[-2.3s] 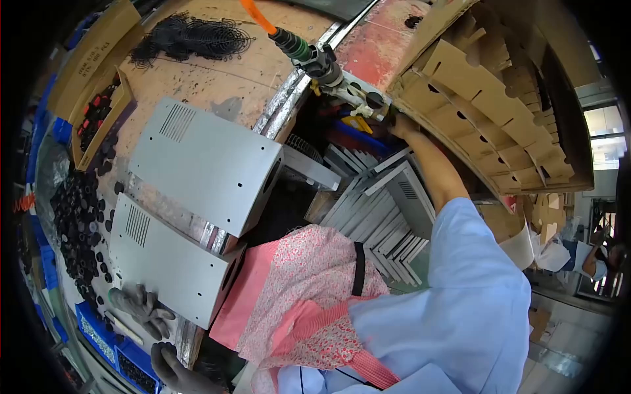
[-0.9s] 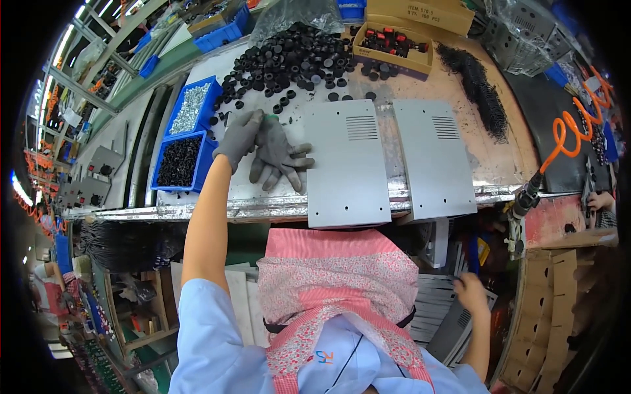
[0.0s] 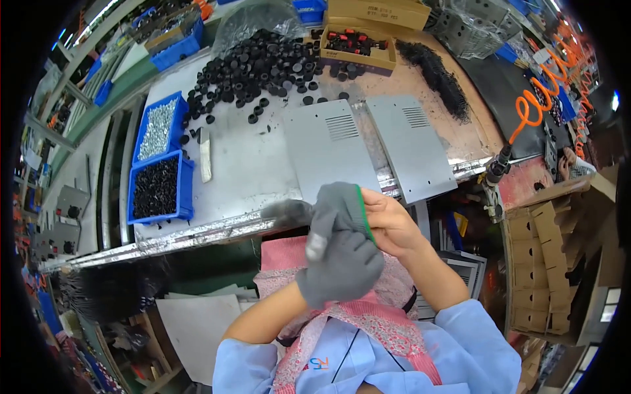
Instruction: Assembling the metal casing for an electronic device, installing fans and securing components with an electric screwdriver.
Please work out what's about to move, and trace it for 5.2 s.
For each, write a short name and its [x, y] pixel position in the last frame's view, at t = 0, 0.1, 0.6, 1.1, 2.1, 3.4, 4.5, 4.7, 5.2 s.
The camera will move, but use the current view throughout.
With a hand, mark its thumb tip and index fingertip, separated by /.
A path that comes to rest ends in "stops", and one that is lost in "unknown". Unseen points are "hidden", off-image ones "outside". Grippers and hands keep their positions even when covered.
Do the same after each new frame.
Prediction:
grey vented metal casing: [330, 150] [330, 150] [330, 150] [330, 150] [330, 150] [331, 166] stops
grey vented metal casing: [412, 148] [412, 148] [412, 148] [412, 148] [412, 148] [395, 154] stops
left hand: [370, 268]/[370, 258] [381, 273]/[382, 263] [379, 271]/[378, 263] [390, 260]/[387, 253] [277, 107]/[267, 91] [260, 116]/[269, 114] [345, 117]/[337, 105] [349, 127]/[343, 107] [320, 129]/[300, 108]
right hand: [351, 216]/[331, 201] [354, 202]/[341, 189] [357, 177]/[333, 177] [323, 163]/[323, 165] [289, 100]/[291, 80] [421, 117]/[416, 115] [394, 92]/[388, 100] [398, 101]/[396, 97] [403, 111]/[398, 105]

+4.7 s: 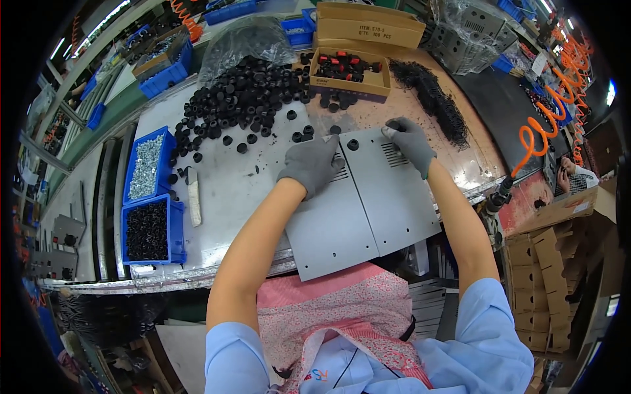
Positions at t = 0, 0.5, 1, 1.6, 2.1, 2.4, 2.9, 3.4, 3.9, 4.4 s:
black rubber foot: [387, 132] [385, 146] [397, 126] [390, 142] stops
black rubber foot: hidden hidden hidden hidden hidden hidden [373, 201] [376, 211] stops
left hand: [339, 161]/[332, 139] [308, 167]/[287, 143] [299, 171]/[277, 146] [292, 166]/[282, 168] [289, 192]/[290, 181] [317, 225]/[304, 213] [292, 217]/[294, 215] [211, 168]/[206, 149] [153, 158]/[149, 150] [150, 156]/[143, 161]
right hand: [391, 129]/[388, 124] [396, 140]/[391, 132] [393, 135]/[394, 128] [388, 161]/[375, 162] [352, 223]/[353, 208] [351, 228]/[350, 215] [366, 208]/[361, 193] [381, 215]/[377, 204] [409, 192]/[404, 181] [410, 183]/[404, 169]

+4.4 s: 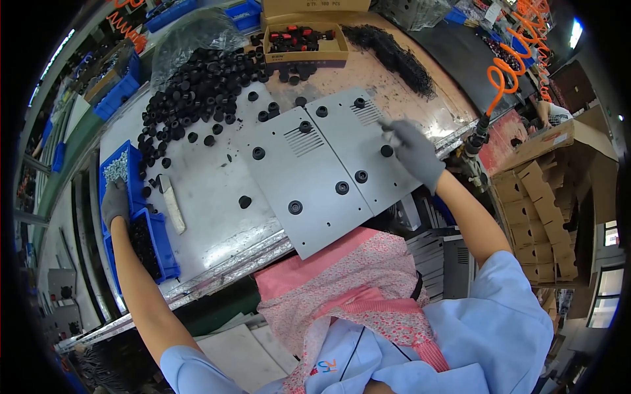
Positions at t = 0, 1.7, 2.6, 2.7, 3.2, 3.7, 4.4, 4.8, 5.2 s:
power screwdriver with orange hose: [475, 143] [480, 136] [518, 118] [545, 131] [459, 186] [460, 217] [432, 175] [280, 90] [255, 77]
left hand: [118, 178]/[113, 185] [112, 190]/[103, 185] [97, 182]/[103, 182] [100, 175]/[109, 174] [288, 209]/[303, 200] [304, 224]/[318, 209] [251, 171]/[242, 160] [261, 148]/[248, 144] [261, 147]/[252, 142]
right hand: [386, 139]/[377, 126] [479, 128]/[471, 122] [529, 117]/[527, 100] [575, 133]/[558, 105] [470, 185]/[446, 141] [431, 244]/[442, 181] [416, 186]/[419, 118] [243, 104]/[241, 85] [225, 95]/[223, 83]

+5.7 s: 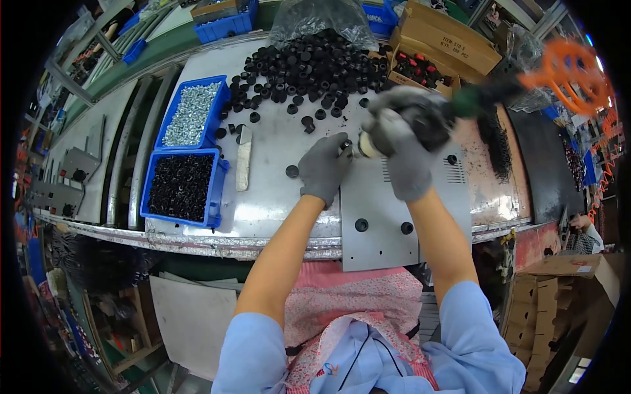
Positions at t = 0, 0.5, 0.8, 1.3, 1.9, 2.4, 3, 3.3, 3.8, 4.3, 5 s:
power screwdriver with orange hose: [424, 123] [518, 306] [517, 333] [514, 336] [524, 308] [510, 183] [453, 107] [449, 110] [536, 271] [535, 315] [542, 304]
handful of silver screws: hidden [353, 210] [362, 229] [380, 268] [386, 239] hidden hidden hidden [378, 166] [406, 243] hidden
black rubber foot: [406, 160] [406, 160] [406, 160] [406, 160] [406, 160] [396, 148] [399, 147] stops
left hand: [350, 148]/[342, 139] [354, 185]/[367, 183] [386, 237]/[400, 241] [396, 242]/[409, 248] [412, 205]/[418, 221] [399, 152]/[393, 143] [403, 151]/[394, 147] [403, 149]/[395, 146] [362, 136]/[386, 142] [412, 213]/[420, 225] [444, 225]/[443, 223]
right hand: [382, 116]/[391, 95] [515, 322]/[537, 271] [501, 348]/[532, 299] [498, 350]/[529, 305] [508, 319]/[534, 271] [481, 153]/[484, 142] [427, 103]/[432, 91] [423, 104]/[429, 95] [518, 266]/[538, 237] [525, 320]/[548, 279] [529, 308]/[551, 268]

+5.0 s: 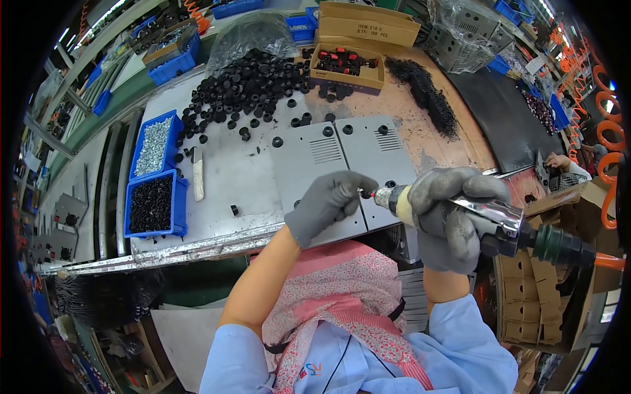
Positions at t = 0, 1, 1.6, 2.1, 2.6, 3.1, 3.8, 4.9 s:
power screwdriver with orange hose: [480, 222] [381, 86] [374, 93] [483, 204] [492, 243] [500, 242] [487, 153] [447, 111]
left hand: [360, 182]/[374, 187] [346, 136]/[342, 130] [346, 135]/[343, 129] [312, 140]/[332, 140] [361, 186]/[378, 211] [374, 188]/[383, 213] [384, 132]/[378, 125] [390, 128]/[381, 125]
right hand: [459, 228]/[476, 179] [354, 86]/[357, 76] [350, 93]/[355, 80] [451, 203]/[472, 170] [463, 244]/[485, 207] [486, 259]/[500, 212] [469, 133]/[471, 118] [428, 99]/[434, 91]

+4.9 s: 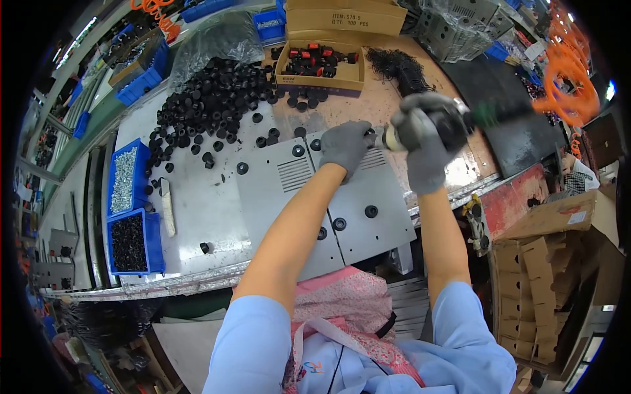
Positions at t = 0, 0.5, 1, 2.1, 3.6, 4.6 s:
power screwdriver with orange hose: [442, 128] [487, 326] [467, 361] [506, 307] [499, 253] [473, 343]
handful of silver screws: hidden [357, 212] [369, 269] hidden hidden hidden
black rubber foot: [371, 211] [371, 211] [371, 211] [408, 223] [405, 229] [408, 258]
left hand: [375, 136]/[366, 132] [349, 188]/[368, 190] [367, 256]/[380, 239] [405, 224]/[398, 216] [405, 226]/[402, 215] [361, 255]/[366, 277]
right hand: [416, 112]/[424, 101] [472, 327]/[501, 293] [447, 384]/[481, 328] [494, 296]/[516, 265] [480, 238]/[492, 214] [462, 365]/[489, 310]

